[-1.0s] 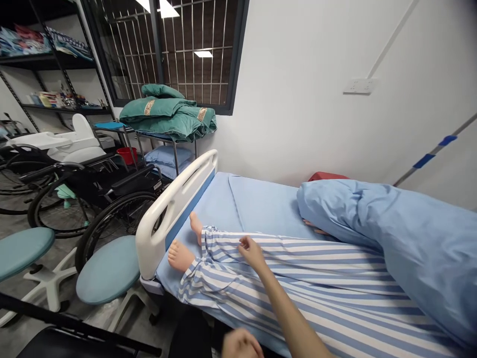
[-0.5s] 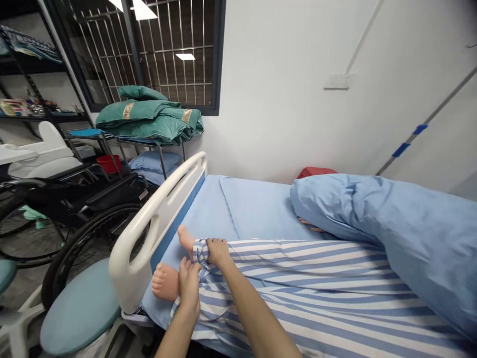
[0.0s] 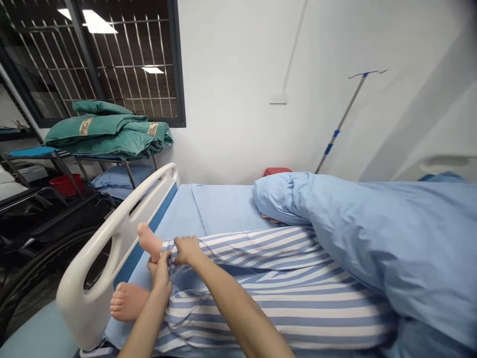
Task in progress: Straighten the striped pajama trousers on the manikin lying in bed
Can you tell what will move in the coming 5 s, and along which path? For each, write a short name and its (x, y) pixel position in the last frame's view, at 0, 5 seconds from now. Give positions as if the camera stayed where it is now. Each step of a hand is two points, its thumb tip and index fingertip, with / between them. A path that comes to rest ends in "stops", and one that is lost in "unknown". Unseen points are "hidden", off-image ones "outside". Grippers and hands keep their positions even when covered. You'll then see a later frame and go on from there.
manikin's right leg in striped pajamas: (235, 248) (328, 210)
left hand: (171, 251)/(163, 251) (407, 93)/(359, 14)

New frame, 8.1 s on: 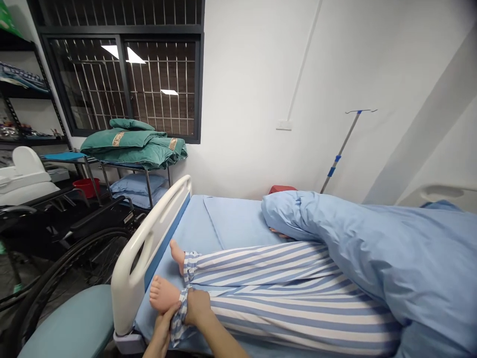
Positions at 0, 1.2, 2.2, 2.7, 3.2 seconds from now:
manikin's left leg in striped pajamas: (268, 318) (453, 312) (284, 302) (273, 321) (280, 307)
left hand: (161, 276)/(165, 275) (383, 205)/(334, 151) unknown
right hand: (188, 325)/(190, 296) (321, 211)/(307, 197) (195, 283)/(199, 263) (190, 328)/(191, 298) (195, 308)/(198, 279)

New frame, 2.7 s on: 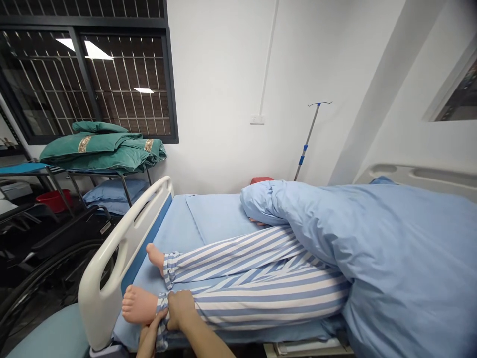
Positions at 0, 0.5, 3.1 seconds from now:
manikin's left leg in striped pajamas: (250, 304) (254, 294) (257, 298)
right hand: (170, 327)/(171, 299) (166, 307)/(170, 279) (173, 312)/(175, 287)

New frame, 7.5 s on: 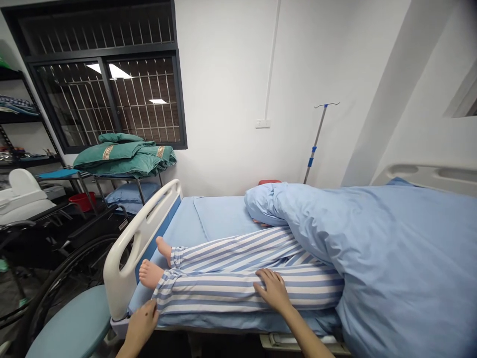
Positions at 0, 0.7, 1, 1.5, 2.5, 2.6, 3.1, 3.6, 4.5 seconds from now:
left hand: (154, 309)/(158, 306) (183, 284)/(188, 280) (182, 284)/(189, 279) (181, 283)/(189, 277) (186, 285)/(192, 279) unknown
right hand: (257, 283)/(255, 275) (258, 283)/(256, 275) (258, 283)/(256, 274) (258, 282)/(257, 273) (259, 282)/(257, 274) (258, 282)/(257, 274) (257, 282)/(256, 274) (257, 282)/(256, 274) (228, 269)/(227, 270)

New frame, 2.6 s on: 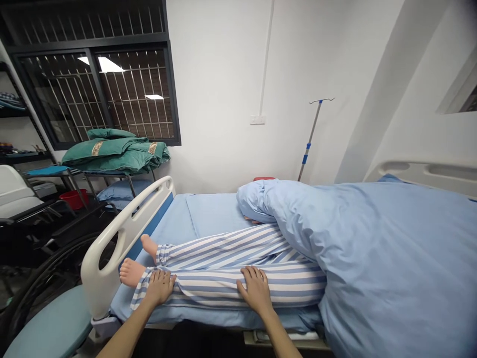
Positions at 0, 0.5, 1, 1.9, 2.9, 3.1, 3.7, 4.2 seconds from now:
manikin's right leg in striped pajamas: (218, 247) (218, 247) (218, 247) (223, 242) (233, 215) (237, 209) stops
right hand: (241, 279)/(241, 271) (240, 280)/(240, 271) (240, 279)/(240, 271) (214, 267)/(213, 267) (232, 224)/(230, 219) (235, 220)/(233, 216) (236, 223)/(239, 212) (234, 229)/(237, 220)

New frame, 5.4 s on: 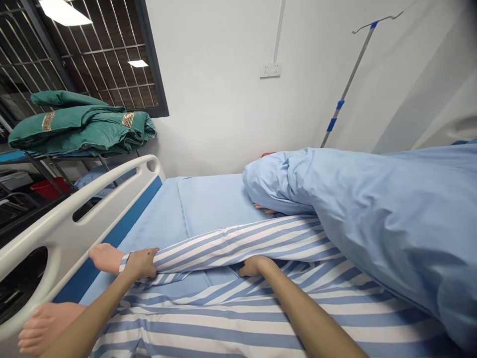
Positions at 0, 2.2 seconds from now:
left hand: (149, 271)/(159, 252) (152, 251)/(160, 235)

